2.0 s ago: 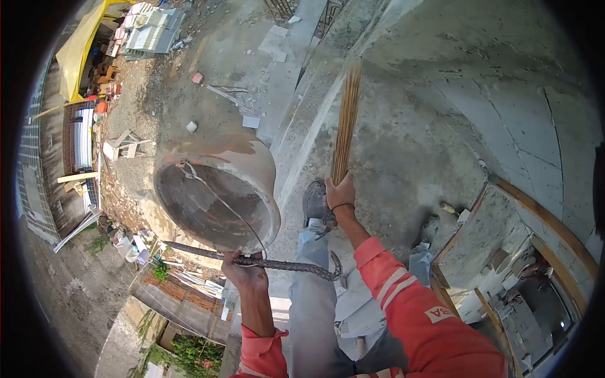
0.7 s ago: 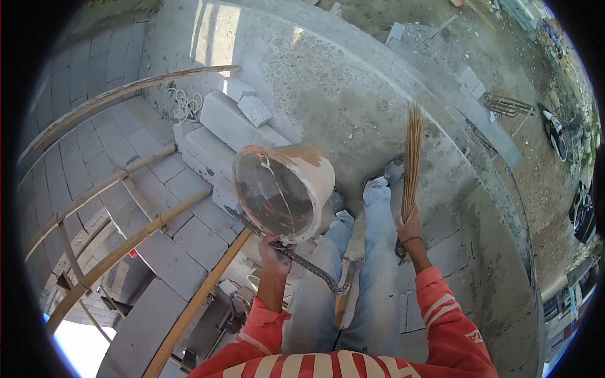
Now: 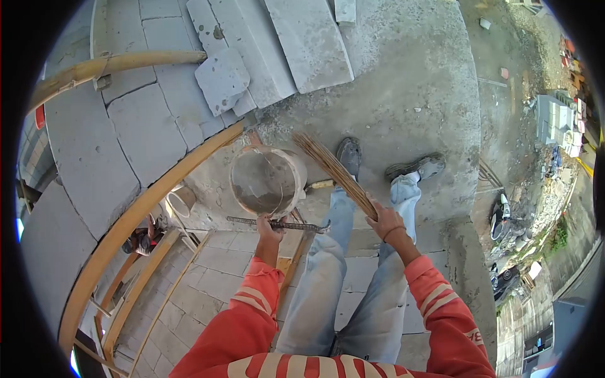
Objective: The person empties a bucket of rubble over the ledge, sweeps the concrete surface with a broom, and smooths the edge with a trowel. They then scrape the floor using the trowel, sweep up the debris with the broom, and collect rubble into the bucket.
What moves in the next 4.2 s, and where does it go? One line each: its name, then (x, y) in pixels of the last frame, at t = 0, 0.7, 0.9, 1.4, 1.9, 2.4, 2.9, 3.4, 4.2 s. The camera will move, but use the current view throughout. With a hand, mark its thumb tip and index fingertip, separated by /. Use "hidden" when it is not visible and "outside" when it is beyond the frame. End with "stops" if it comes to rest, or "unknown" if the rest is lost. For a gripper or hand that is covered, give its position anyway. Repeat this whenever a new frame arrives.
mortar-stained bucket with wire handle: (268, 180) (274, 164) stops
hooked rebar crowbar: (279, 225) (270, 209) (256, 225) (249, 190) (231, 166) (231, 166) (231, 166) hidden hidden
stick broom: (340, 177) (398, 163) (460, 170) (341, 142) (389, 140) (464, 137) (493, 152) (474, 97) (471, 38)
wooden-handled trowel: (318, 185) (318, 185) (318, 185) (318, 185) (318, 185) (313, 191) (308, 237) (333, 259) outside
left hand: (267, 211)/(270, 214) (257, 201)/(263, 201) (245, 218)/(251, 220) (247, 184)/(247, 182) (274, 206)/(275, 206) (313, 187)/(317, 190) (320, 249)/(318, 253) (338, 274)/(334, 277) (298, 17)/(296, 28)
right hand: (369, 220)/(371, 195) (418, 207)/(426, 189) (445, 205)/(456, 200) (375, 174)/(374, 154) (410, 190)/(420, 176) (465, 184)/(475, 173) (473, 190)/(486, 183) (474, 135)/(486, 128) (463, 68)/(473, 65)

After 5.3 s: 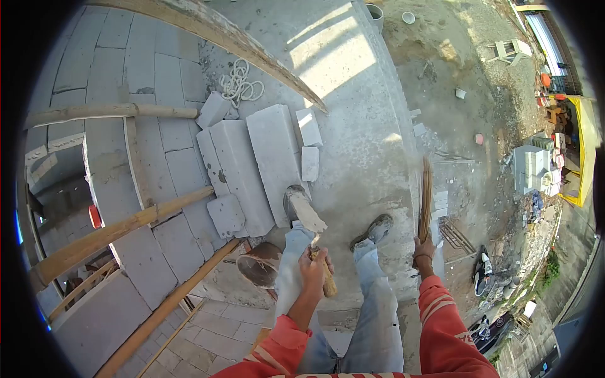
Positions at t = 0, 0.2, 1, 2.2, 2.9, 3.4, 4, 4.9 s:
stick broom: (425, 208) (426, 178) (355, 92) outside outside outside outside outside
wooden-handled trowel: (313, 236) (348, 213) (357, 84) (262, 34) (231, 19) (271, 8) outside (228, 31)
left hand: (325, 249)/(322, 251) (355, 236)/(350, 238) (373, 141)/(367, 143) (289, 58)/(285, 63) (265, 33)/(259, 38) (299, 4)/(297, 8) outside (242, 33)/(236, 38)
right hand: (413, 239)/(425, 227) (414, 219)/(428, 209) (377, 118)/(380, 103) (323, 7)/outside outside outside outside outside

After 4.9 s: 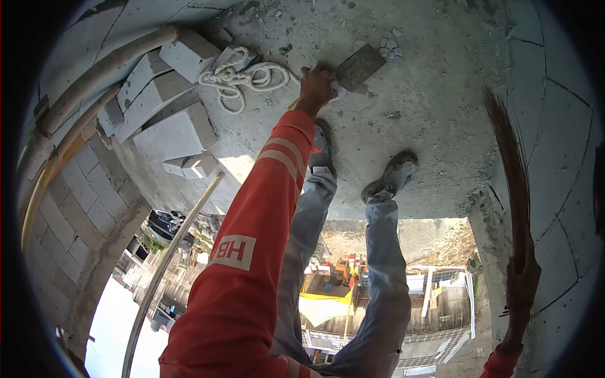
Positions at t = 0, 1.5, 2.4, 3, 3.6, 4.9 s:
stick broom: (515, 184) (341, 116) (276, 177) (207, 131) (293, 223) (299, 227)
wooden-handled trowel: (348, 74) (244, 97) (188, 235) (300, 289) (386, 315) (388, 313)
white rope: (241, 77) (248, 105) (169, 143) stops
small squarish block chunk: (337, 91) (253, 155) (253, 155) (253, 155) (264, 229) hidden
left hand: (337, 94)/(333, 77) (239, 119)/(236, 115) (196, 236)/(201, 247) (306, 302)/(314, 312) (392, 330)/(400, 334) (394, 327)/(401, 331)
right hand: (515, 260)/(527, 227) (395, 226)/(381, 171) (332, 235)/(312, 196) (252, 154)/(232, 132) (342, 241)/(321, 219) (350, 248)/(330, 228)

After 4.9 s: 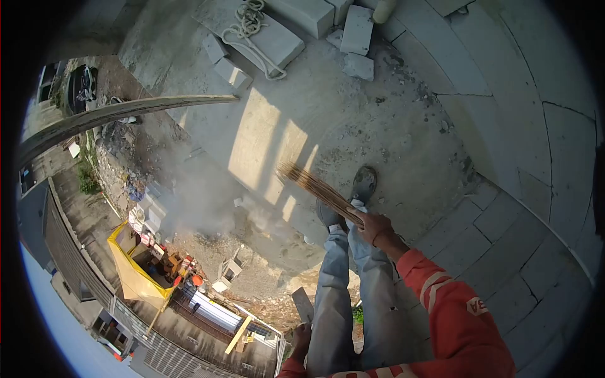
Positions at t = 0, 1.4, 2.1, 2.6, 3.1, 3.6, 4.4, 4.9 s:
stick broom: (326, 195) (405, 151) (355, 139) (374, 124) (305, 200) (370, 136) (351, 183) (299, 264)
wooden-handled trowel: (303, 310) (292, 268) (297, 261) (287, 257) (261, 276) (260, 206) (203, 112) (216, 128)
flat broken block fragment: (358, 66) (358, 66) (328, 102) (322, 169) (318, 209) hidden hidden hidden
left hand: (308, 323)/(310, 330) (294, 287)/(292, 298) (299, 281)/(294, 293) (292, 277)/(287, 289) (265, 291)/(265, 300) (260, 226)/(250, 232) (187, 125)/(172, 136) (199, 142)/(182, 144)
right hand: (363, 228)/(354, 210) (416, 202)/(416, 178) (369, 180)/(363, 172) (371, 173)/(374, 154) (334, 224)/(325, 214) (361, 182)/(370, 166) (309, 206)/(319, 206) (276, 258)/(279, 261)

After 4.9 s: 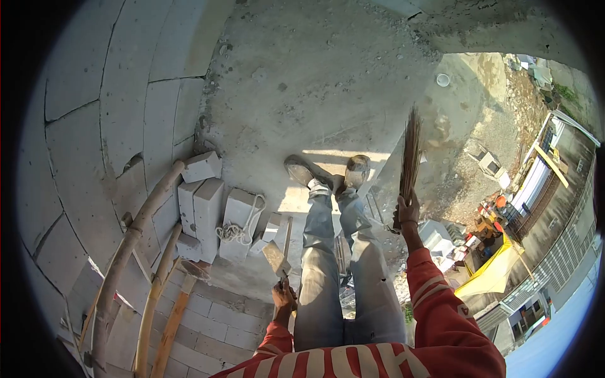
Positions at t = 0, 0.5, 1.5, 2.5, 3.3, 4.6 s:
stick broom: (409, 165) (423, 168) (392, 97) (441, 91) (443, 170) (441, 95)
wooden-handled trowel: (279, 266) (283, 266) (268, 230) (264, 223) (361, 117) (440, 39)
left hand: (287, 278)/(289, 287) (288, 278)/(293, 287) (271, 245)/(269, 252) (268, 236)/(269, 249) (363, 128)/(359, 142) (435, 41)/(438, 52)
right hand: (398, 198)/(407, 188) (407, 198)/(418, 188) (383, 137)/(396, 125) (432, 111)/(438, 110) (429, 186)/(439, 183) (429, 117)/(441, 113)

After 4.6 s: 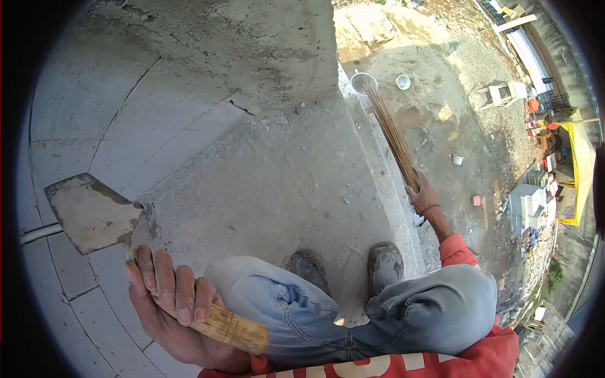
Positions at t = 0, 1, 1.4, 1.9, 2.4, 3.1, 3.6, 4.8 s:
stick broom: (393, 140) (396, 204) (414, 199) (421, 334) (457, 316) (452, 102) (418, 116) (331, 162)
wooden-handled trowel: (128, 248) (157, 239) (165, 199) (409, 94) (454, 118) (469, 137) (543, 150) (372, 67)
left hand: (127, 270)/(148, 284) (154, 272)/(172, 287) (148, 228)/(167, 252) (420, 76)/(397, 104) (488, 86)/(472, 96) (471, 141)/(469, 156) (379, 169)/(392, 134) (289, 180)/(273, 153)
right hand: (409, 184)/(416, 165) (409, 242)/(414, 226) (418, 232)/(426, 218) (416, 338)/(415, 339) (442, 326)/(447, 326) (453, 167)/(440, 170) (526, 182)/(530, 182) (369, 74)/(379, 71)

